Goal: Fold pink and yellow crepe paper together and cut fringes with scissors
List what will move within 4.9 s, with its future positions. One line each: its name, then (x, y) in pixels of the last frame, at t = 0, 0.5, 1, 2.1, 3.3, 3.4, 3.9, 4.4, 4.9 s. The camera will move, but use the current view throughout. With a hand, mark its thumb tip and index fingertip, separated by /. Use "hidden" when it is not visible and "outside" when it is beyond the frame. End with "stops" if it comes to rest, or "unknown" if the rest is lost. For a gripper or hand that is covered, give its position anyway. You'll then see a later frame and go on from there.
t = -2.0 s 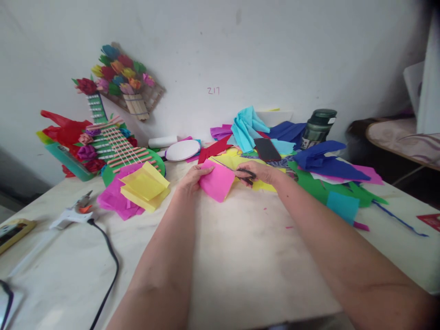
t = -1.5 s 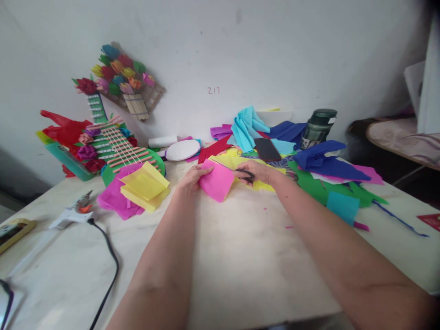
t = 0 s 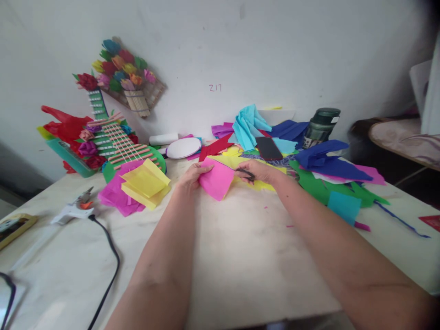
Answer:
right hand: (233, 174)/(241, 177) (234, 173)/(243, 175) (232, 174)/(243, 176) (228, 175)/(238, 175) (228, 175)/(235, 176) stops

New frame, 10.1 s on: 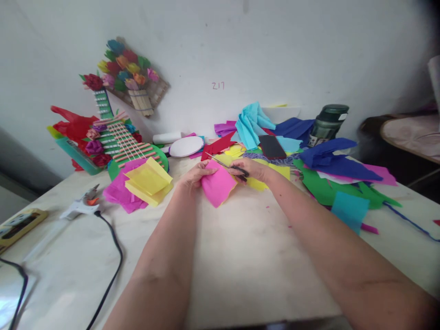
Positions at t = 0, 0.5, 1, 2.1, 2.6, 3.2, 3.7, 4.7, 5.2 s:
black-handled scissors: (231, 168) (230, 168) (230, 168) (230, 168) (232, 164) (244, 175) (238, 188) stops
left hand: (217, 171)/(218, 167) (218, 172)/(220, 167) (218, 172)/(219, 168) (218, 173)/(220, 168) (216, 171)/(218, 170) (213, 168)/(215, 165) (206, 175)/(207, 172) (208, 175)/(210, 173) (208, 175)/(210, 175)
right hand: (228, 172)/(236, 175) (225, 173)/(229, 174) (228, 171)/(236, 175) (226, 171)/(236, 175) (228, 164)/(231, 170) (240, 177)/(246, 174) (232, 154)/(231, 166) (227, 169)/(232, 173) (227, 171)/(236, 181)

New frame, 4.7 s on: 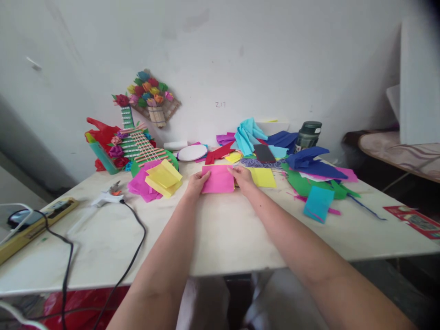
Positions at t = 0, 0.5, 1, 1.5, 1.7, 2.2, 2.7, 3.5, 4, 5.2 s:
left hand: (212, 172)/(214, 173) (212, 172)/(214, 174) (210, 172)/(212, 174) (210, 173)/(212, 174) (211, 174)/(212, 174) (210, 170)/(212, 173) (214, 174)/(213, 178) (216, 178)/(215, 176) (217, 178)/(214, 176) (150, 171)/(150, 173)

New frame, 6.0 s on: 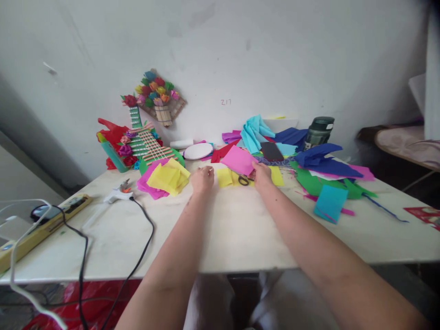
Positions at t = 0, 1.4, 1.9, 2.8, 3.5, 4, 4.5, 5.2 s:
black-handled scissors: (243, 181) (243, 181) (243, 181) hidden (240, 174) (240, 174) (272, 174) (269, 177)
pink crepe paper sheet: (239, 161) (237, 171) (239, 171) (228, 191) (219, 180) stops
yellow crepe paper sheet: (224, 176) (220, 175) (224, 179) (221, 173) (237, 182) (236, 183) (237, 179) (232, 187)
left hand: (211, 169)/(211, 168) (209, 180)/(206, 168) (212, 180)/(213, 177) unknown
right hand: (251, 162)/(253, 164) (250, 166)/(248, 166) (251, 162)/(250, 164) (231, 173)/(231, 175) (243, 177)/(242, 174) (243, 177)/(240, 173) (262, 173)/(259, 169) (232, 178)/(227, 172)

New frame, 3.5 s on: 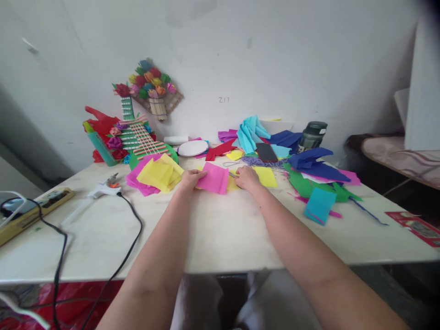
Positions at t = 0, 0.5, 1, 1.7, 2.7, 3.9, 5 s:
black-handled scissors: (234, 174) (234, 174) (265, 175) (262, 179) stops
yellow crepe paper sheet: (231, 182) (230, 183) (231, 179) (226, 186) (226, 187) stops
left hand: (209, 172)/(204, 176) (207, 172)/(202, 176) (206, 172)/(201, 176) (206, 172)/(202, 174) (204, 174)/(196, 163) (208, 179)/(210, 170) (204, 180)/(194, 160)
right hand: (237, 177)/(236, 174) (237, 176)/(234, 173) (256, 174)/(254, 169) (226, 177)/(221, 171) (220, 180)/(216, 175) stops

